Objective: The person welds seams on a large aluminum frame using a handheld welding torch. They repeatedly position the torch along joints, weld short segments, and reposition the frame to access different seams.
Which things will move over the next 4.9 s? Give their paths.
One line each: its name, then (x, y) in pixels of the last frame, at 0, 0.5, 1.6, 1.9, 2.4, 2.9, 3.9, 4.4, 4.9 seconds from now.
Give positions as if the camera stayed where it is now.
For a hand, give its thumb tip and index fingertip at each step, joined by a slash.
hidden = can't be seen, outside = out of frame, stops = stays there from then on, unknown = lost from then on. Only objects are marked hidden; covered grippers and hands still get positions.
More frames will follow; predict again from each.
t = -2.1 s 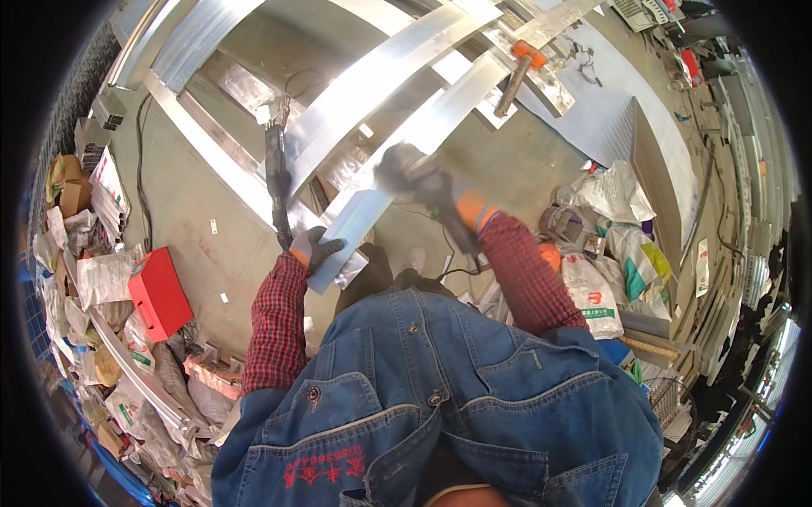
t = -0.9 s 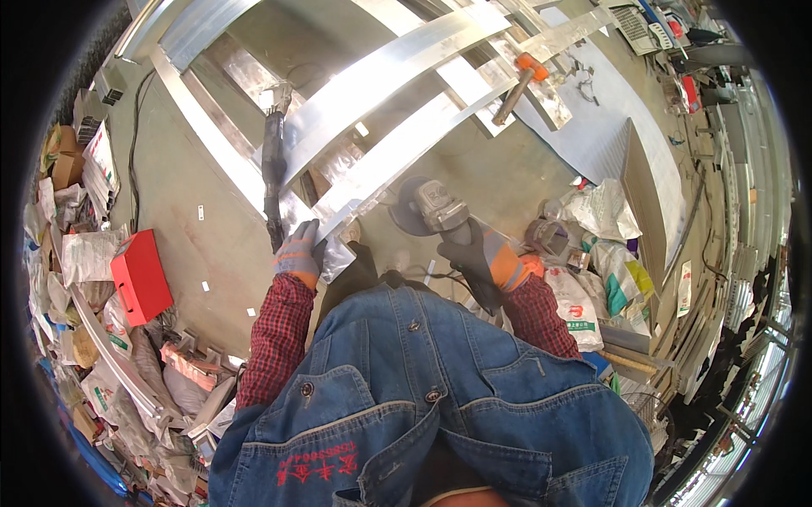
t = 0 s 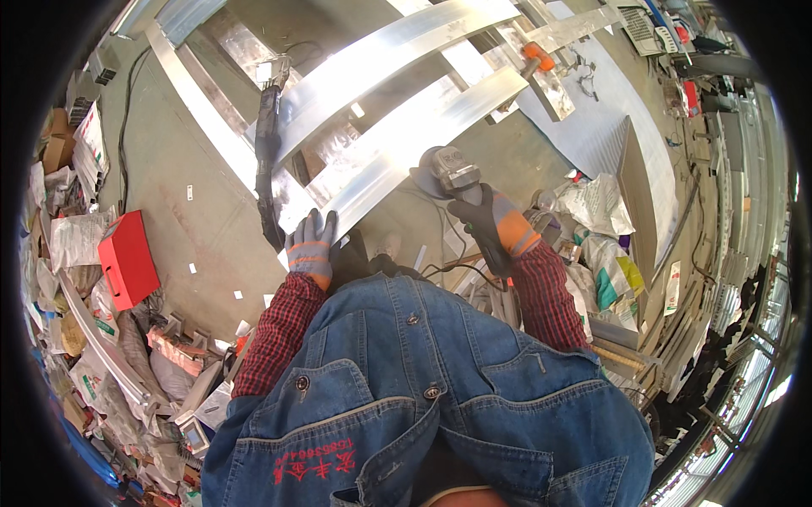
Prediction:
angle grinder: (464, 194) (418, 226) (414, 195) (406, 199) (485, 173) (457, 227) (424, 183) (413, 172) (396, 170)
long aluminum slat: (409, 150) (410, 151) (407, 143) (414, 139) (427, 126) (406, 129) (401, 120) (373, 106) (370, 99)
left hand: (332, 247)/(331, 213) (333, 246)/(332, 213) (320, 226)/(314, 211) (318, 226)/(313, 212) (366, 230)/(355, 188) (420, 264)/(425, 248) (325, 224)/(309, 213) (323, 231)/(308, 231) (327, 222)/(312, 220)
right hand: (452, 205)/(461, 204) (403, 246)/(423, 227) (402, 214)/(417, 200) (397, 220)/(415, 202) (485, 163)/(474, 170) (449, 211)/(440, 212) (419, 210)/(424, 187) (409, 197)/(415, 174) (387, 188)/(394, 184)

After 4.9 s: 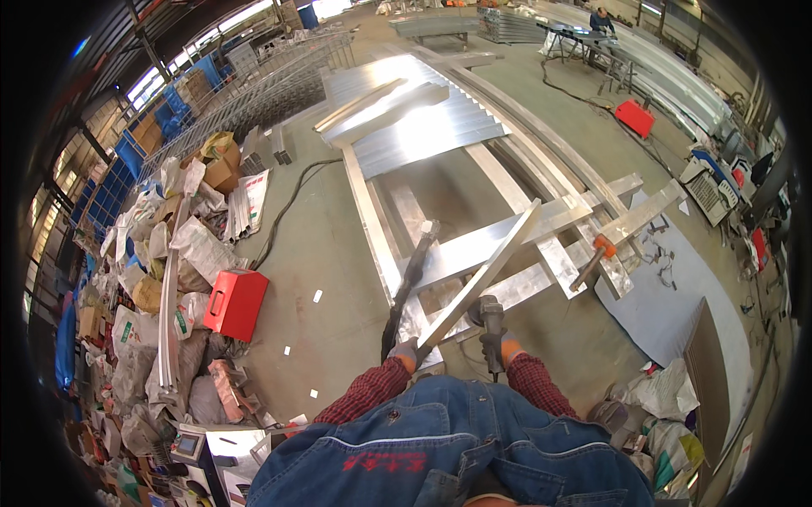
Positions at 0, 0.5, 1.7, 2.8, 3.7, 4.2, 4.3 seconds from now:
angle grinder: (491, 326) (489, 332) (507, 391) (504, 373) (501, 352) hidden hidden
long aluminum slat: (485, 274) (484, 274) (475, 277) (463, 280) (476, 278) (494, 270) (465, 252)
left hand: (429, 350)/(417, 347) (430, 346)/(416, 346) (422, 354)/(409, 352) (408, 362)/(399, 355) (419, 358)/(409, 355) (393, 342)/(392, 333) (359, 326)/(359, 315)
right hand: (481, 337)/(486, 337) (481, 349)/(486, 350) (498, 391)/(507, 392) (500, 366)/(500, 370) (491, 350)/(489, 352) (489, 391)/(488, 389) (483, 398)/(483, 395)

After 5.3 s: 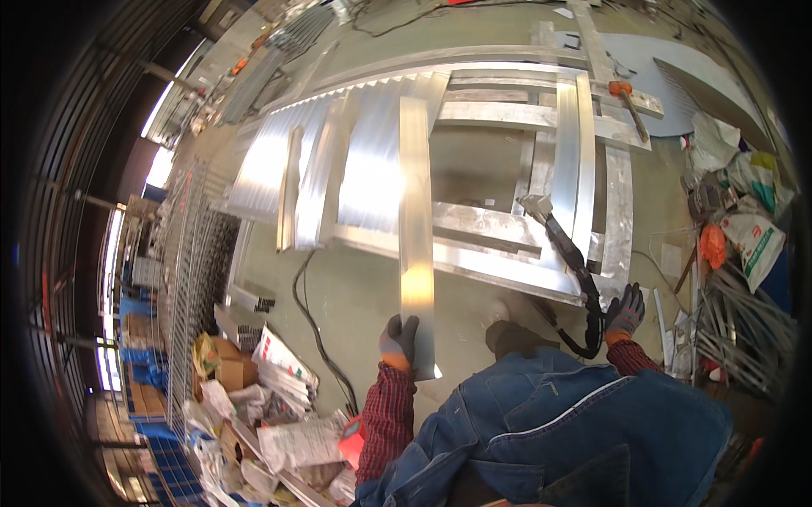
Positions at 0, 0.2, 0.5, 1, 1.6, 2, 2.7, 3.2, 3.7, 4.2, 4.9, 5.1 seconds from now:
long aluminum slat: (416, 228) (425, 187) (439, 163) (449, 161) (450, 158) (451, 159) (451, 159) (452, 169) (444, 176) (443, 181) (443, 179) (444, 174)
left hand: (413, 319)/(412, 319) (412, 263)/(409, 265) (426, 213)/(420, 216) (434, 201)/(434, 209) (439, 203)/(439, 210) (439, 202)/(439, 211) (440, 203)/(440, 212) (436, 207)/(429, 205) (431, 209)/(423, 209) stops
right hand: (615, 300)/(630, 284) (621, 306)/(634, 289) (654, 282)/(662, 279) (458, 230)/(464, 223) (441, 246)/(443, 241) (446, 249)/(447, 244) (447, 247)/(447, 240) (443, 239)/(449, 241) (434, 231)/(442, 234) (431, 234)/(441, 238) (438, 231)/(447, 232) (490, 244)/(495, 240)

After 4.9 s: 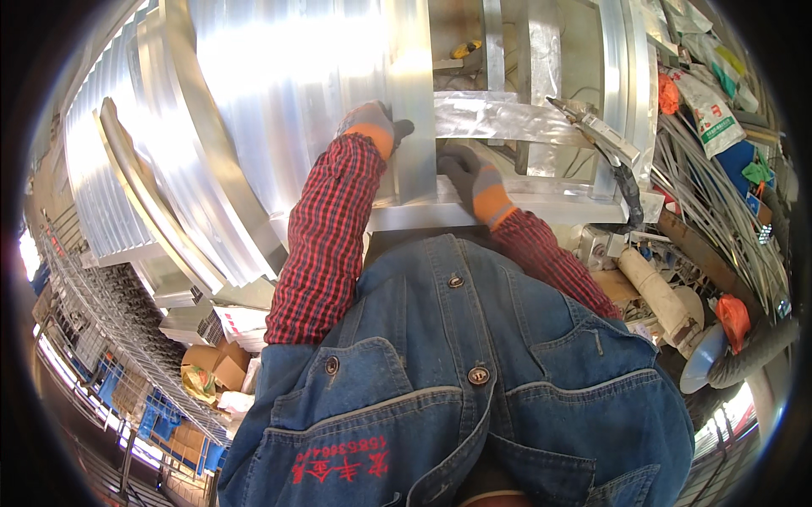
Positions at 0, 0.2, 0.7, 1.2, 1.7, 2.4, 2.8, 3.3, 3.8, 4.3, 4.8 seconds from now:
long aluminum slat: (411, 66) (411, 57) (405, 43) (404, 42) (404, 61) (401, 70) stops
handheld welding torch: (608, 137) (608, 137) (594, 135) (593, 134) (584, 147) (482, 159) (480, 164) (477, 164) (480, 161) (487, 159) (493, 158)
left hand: (410, 128)/(382, 123) (410, 128)/(381, 120) (396, 130)/(368, 121) (394, 126)/(366, 124) (401, 125)/(374, 123) (407, 127)/(378, 124) stops
right hand: (446, 164)/(449, 154) (550, 191)/(551, 179) (600, 170)/(610, 152) (595, 157)/(595, 143) (599, 186)/(581, 154) (507, 178)/(495, 162) (504, 182)/(492, 171) (513, 169)/(512, 167) (509, 173)/(496, 163) (510, 179)/(496, 165) (510, 177)/(509, 168)

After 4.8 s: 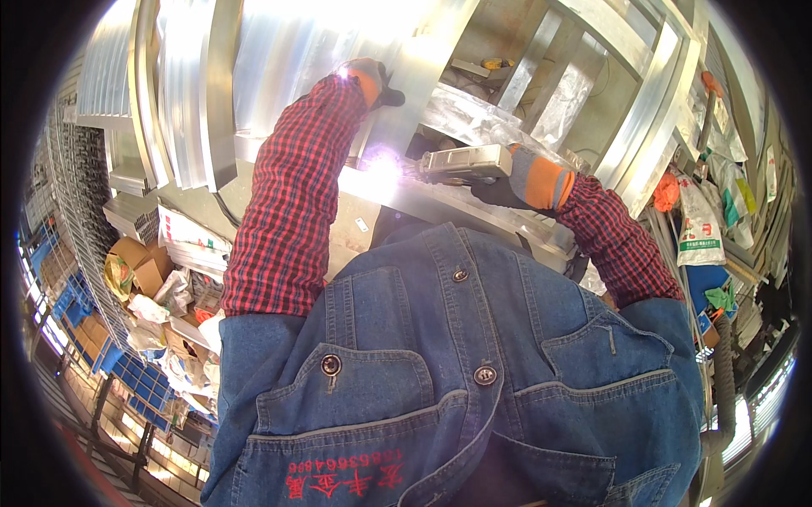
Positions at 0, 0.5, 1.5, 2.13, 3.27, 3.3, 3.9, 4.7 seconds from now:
handheld welding torch: (467, 165) (471, 165) (543, 225) (552, 236) (547, 230) (546, 228) (553, 218) (563, 213)
long aluminum slat: (216, 74) (216, 74) (278, 1) (478, 41) (473, 29) (471, 28) (473, 34) (462, 60)
left hand: (401, 104)/(376, 90) (400, 102)/(377, 86) (259, 88)/(251, 91) (434, 101)/(422, 98) (432, 91)/(428, 89) (432, 90)/(430, 86) (434, 79)/(420, 75) (436, 96)/(414, 93)
right hand: (476, 188)/(479, 180) (485, 191)/(481, 172) (530, 246)/(540, 233) (537, 252)/(547, 234) (536, 257)/(546, 236) (537, 255)/(546, 236) (539, 245)/(548, 223) (548, 234)/(554, 210)

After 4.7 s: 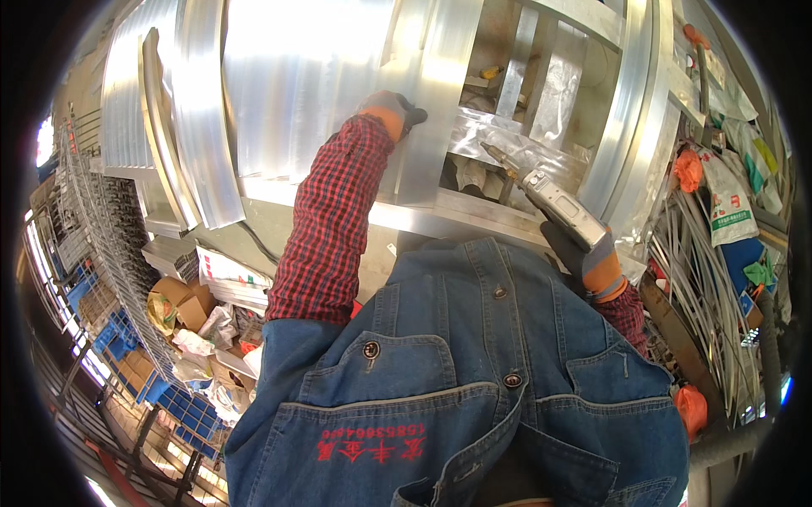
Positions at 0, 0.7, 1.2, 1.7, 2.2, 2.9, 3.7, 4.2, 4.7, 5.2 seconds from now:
handheld welding torch: (562, 208) (527, 176) (480, 189) (478, 191) (478, 192) (485, 191) (495, 192) (500, 194) (561, 213) (549, 243)
long aluminum slat: (203, 112) (203, 112) (203, 112) (203, 112) (203, 112) (203, 112) (203, 112) (203, 112) (203, 112) (192, 79)
left hand: (423, 116)/(405, 117) (424, 117)/(404, 113) (426, 118)/(404, 115) (425, 118)/(405, 116) (421, 116)/(401, 113) (424, 118)/(403, 113) (424, 119)/(403, 114) (421, 117)/(403, 115) (244, 142)/(226, 142) (232, 153)/(213, 154)
right hand: (549, 231)/(552, 206) (529, 206)/(516, 177) (498, 207)/(494, 196) (500, 210)/(497, 200) (500, 209)/(512, 203) (503, 212)/(507, 206) (512, 210)/(510, 206) (519, 209)/(520, 206) (552, 237)/(554, 212) (534, 260)/(546, 241)

